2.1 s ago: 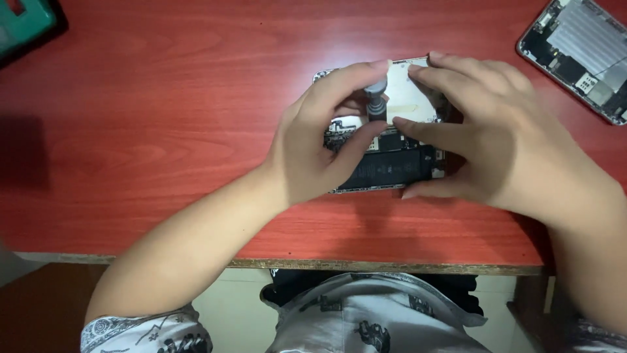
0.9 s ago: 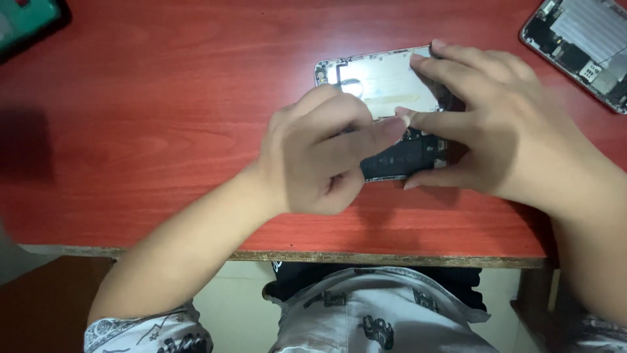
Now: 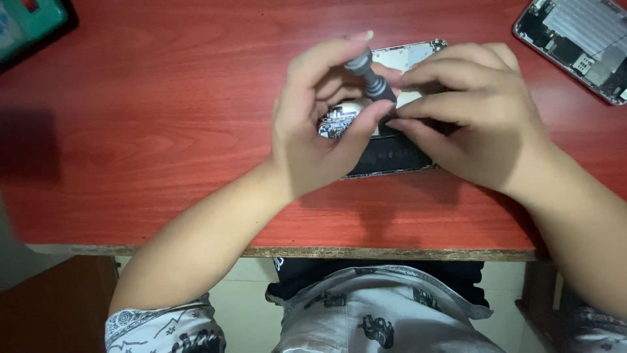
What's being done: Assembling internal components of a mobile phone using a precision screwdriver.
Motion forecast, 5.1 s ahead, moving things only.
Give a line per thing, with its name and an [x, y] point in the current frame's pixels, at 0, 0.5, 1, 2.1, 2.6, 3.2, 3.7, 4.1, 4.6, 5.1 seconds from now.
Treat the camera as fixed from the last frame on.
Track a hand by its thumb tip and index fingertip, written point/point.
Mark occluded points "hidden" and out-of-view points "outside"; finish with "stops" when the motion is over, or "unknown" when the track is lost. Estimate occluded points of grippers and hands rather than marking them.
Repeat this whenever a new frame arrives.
gray precision screwdriver: [375, 84] [382, 58] [421, 81] [416, 84] [412, 79] [413, 81] [412, 80] [412, 80] [412, 80] [406, 69]
left hand: [384, 105]/[357, 48] [392, 80]/[385, 4] [429, 99]/[439, 50] [423, 101]/[433, 53] [420, 97]/[426, 43] [420, 99]/[428, 47] [374, 140]/[450, 116] [366, 114]/[441, 84] [413, 98]/[429, 43] [415, 97]/[410, 18]
right hand: [391, 121]/[398, 115] [470, 67]/[474, 71] [437, 112]/[451, 108] [437, 110]/[447, 106] [436, 110]/[450, 106] [436, 112]/[447, 106] [447, 109]/[444, 106] [437, 107]/[456, 102] [432, 111]/[442, 107] [413, 118]/[424, 116]

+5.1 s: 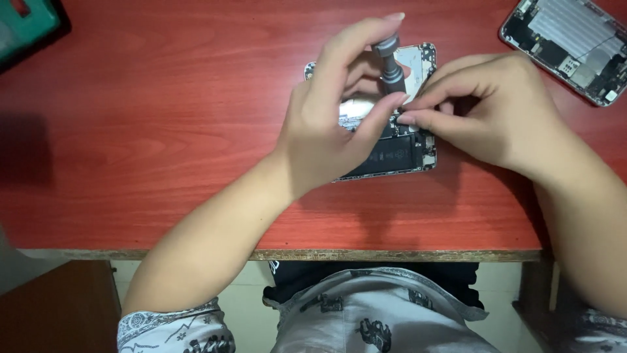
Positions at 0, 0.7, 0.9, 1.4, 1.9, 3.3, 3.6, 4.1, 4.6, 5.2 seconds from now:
gray precision screwdriver: [392, 73] [380, 61] [392, 74] [413, 95] [412, 96] [402, 81] [412, 97] [410, 92] [400, 86] [412, 97]
left hand: [402, 100]/[393, 23] [398, 88]/[370, 12] [400, 100]/[390, 33] [412, 115]/[425, 64] [412, 116]/[428, 67] [409, 105]/[407, 39] [410, 115]/[424, 63] [410, 110]/[415, 53] [406, 110]/[392, 47] [411, 117]/[413, 65]
right hand: [401, 120]/[413, 118] [430, 87]/[430, 86] [434, 103]/[453, 99] [431, 118]/[444, 112] [428, 122]/[442, 120] [429, 121]/[432, 121] [428, 127]/[434, 128] [427, 126]/[433, 127] [412, 130]/[418, 126] [448, 90]/[447, 88]

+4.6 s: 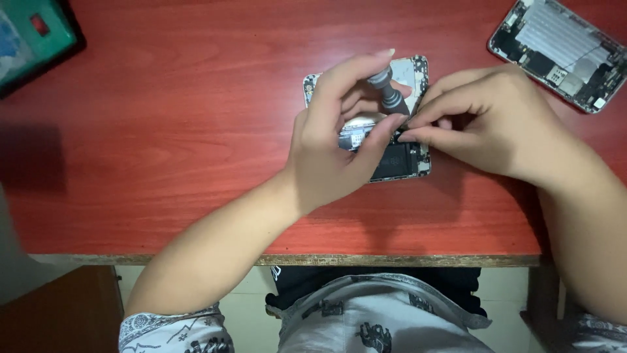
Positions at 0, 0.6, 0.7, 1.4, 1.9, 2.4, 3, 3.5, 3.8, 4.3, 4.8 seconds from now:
gray precision screwdriver: [391, 97] [403, 107] [421, 119] [435, 123] [433, 123] [435, 125] [437, 126] [395, 85] [380, 79] [378, 82] [436, 133]
left hand: [398, 119]/[382, 61] [404, 125]/[402, 77] [415, 133]/[435, 96] [435, 134]/[454, 101] [423, 137]/[449, 98] [387, 185]/[468, 159] [427, 139]/[453, 103] [407, 109]/[382, 46] [397, 102]/[355, 41] [392, 104]/[355, 43] [432, 147]/[451, 109]
right hand: [406, 138]/[412, 134] [440, 100]/[439, 97] [441, 102]/[444, 94] [454, 114]/[457, 117] [448, 116]/[457, 114] [439, 119]/[444, 117] [452, 120]/[453, 117] [428, 125]/[441, 125] [413, 119]/[424, 116] [426, 98]/[427, 97] [450, 124]/[445, 123]

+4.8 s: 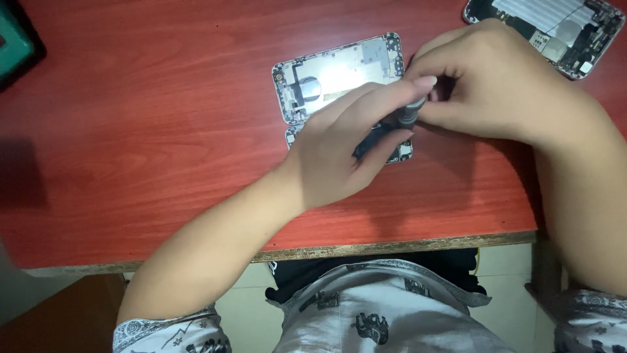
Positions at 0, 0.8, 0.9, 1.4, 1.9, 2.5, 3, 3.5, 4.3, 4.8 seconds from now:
gray precision screwdriver: [409, 114] hidden hidden hidden [387, 93] [408, 109] [412, 116] [414, 117] [417, 118] [418, 122]
left hand: [408, 129]/[421, 87] [381, 159]/[444, 143] [375, 155]/[447, 141] [390, 145]/[445, 126] [396, 112]/[385, 50] [410, 127]/[422, 78] [409, 132]/[425, 85] [388, 136]/[447, 128] [405, 130]/[432, 94] [405, 136]/[431, 94]
right hand: [428, 103]/[424, 102] [409, 104]/[409, 110] [401, 108]/[409, 109] [420, 100]/[409, 106] [401, 101]/[405, 100] [428, 97]/[422, 102] [421, 95]/[416, 98] [428, 102]/[410, 101] [439, 94]/[414, 98] [436, 97]/[412, 99]

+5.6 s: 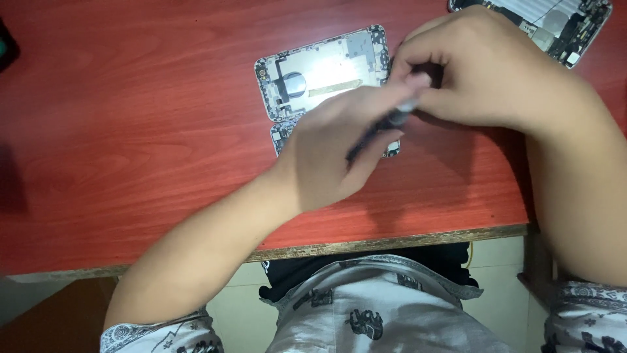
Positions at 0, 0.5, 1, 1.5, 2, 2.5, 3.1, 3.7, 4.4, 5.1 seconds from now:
gray precision screwdriver: [399, 115] [392, 104] [394, 105] [392, 102] [393, 103] hidden hidden [393, 107] stops
left hand: [390, 127]/[417, 86] [389, 122]/[405, 70] [388, 123]/[409, 74] [389, 120]/[404, 69] [388, 122]/[408, 70] [405, 134]/[440, 141] [378, 131]/[441, 124] [388, 124]/[406, 74] [393, 125]/[408, 79] [390, 124]/[407, 80]
right hand: [413, 88]/[401, 94] [416, 90]/[412, 95] [420, 91]/[410, 93] [412, 91]/[413, 95] [416, 89]/[408, 90] [395, 96]/[400, 99] [405, 95]/[402, 97] [413, 92]/[406, 91] stops

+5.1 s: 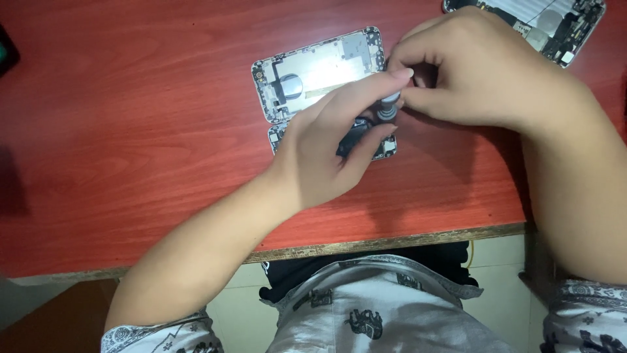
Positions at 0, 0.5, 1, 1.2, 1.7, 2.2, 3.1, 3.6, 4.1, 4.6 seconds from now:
gray precision screwdriver: [387, 109] [383, 106] [385, 108] [384, 106] [387, 109] [355, 89] [317, 66] [301, 60] [304, 57] [309, 58]
left hand: [385, 124]/[401, 80] [383, 120]/[397, 76] [383, 123]/[398, 77] [382, 119]/[399, 74] [386, 126]/[403, 79] [365, 106]/[342, 49] [341, 84]/[289, 23] [328, 78]/[264, 19] [332, 76]/[270, 14] [335, 78]/[280, 17]
right hand: [409, 90]/[402, 93] [402, 91]/[400, 91] [407, 91]/[400, 92] [400, 95]/[400, 91] [407, 89]/[404, 95] [376, 90]/[388, 85] [364, 94]/[366, 89] [363, 97]/[368, 91] [364, 85]/[372, 81] [359, 91]/[369, 85]

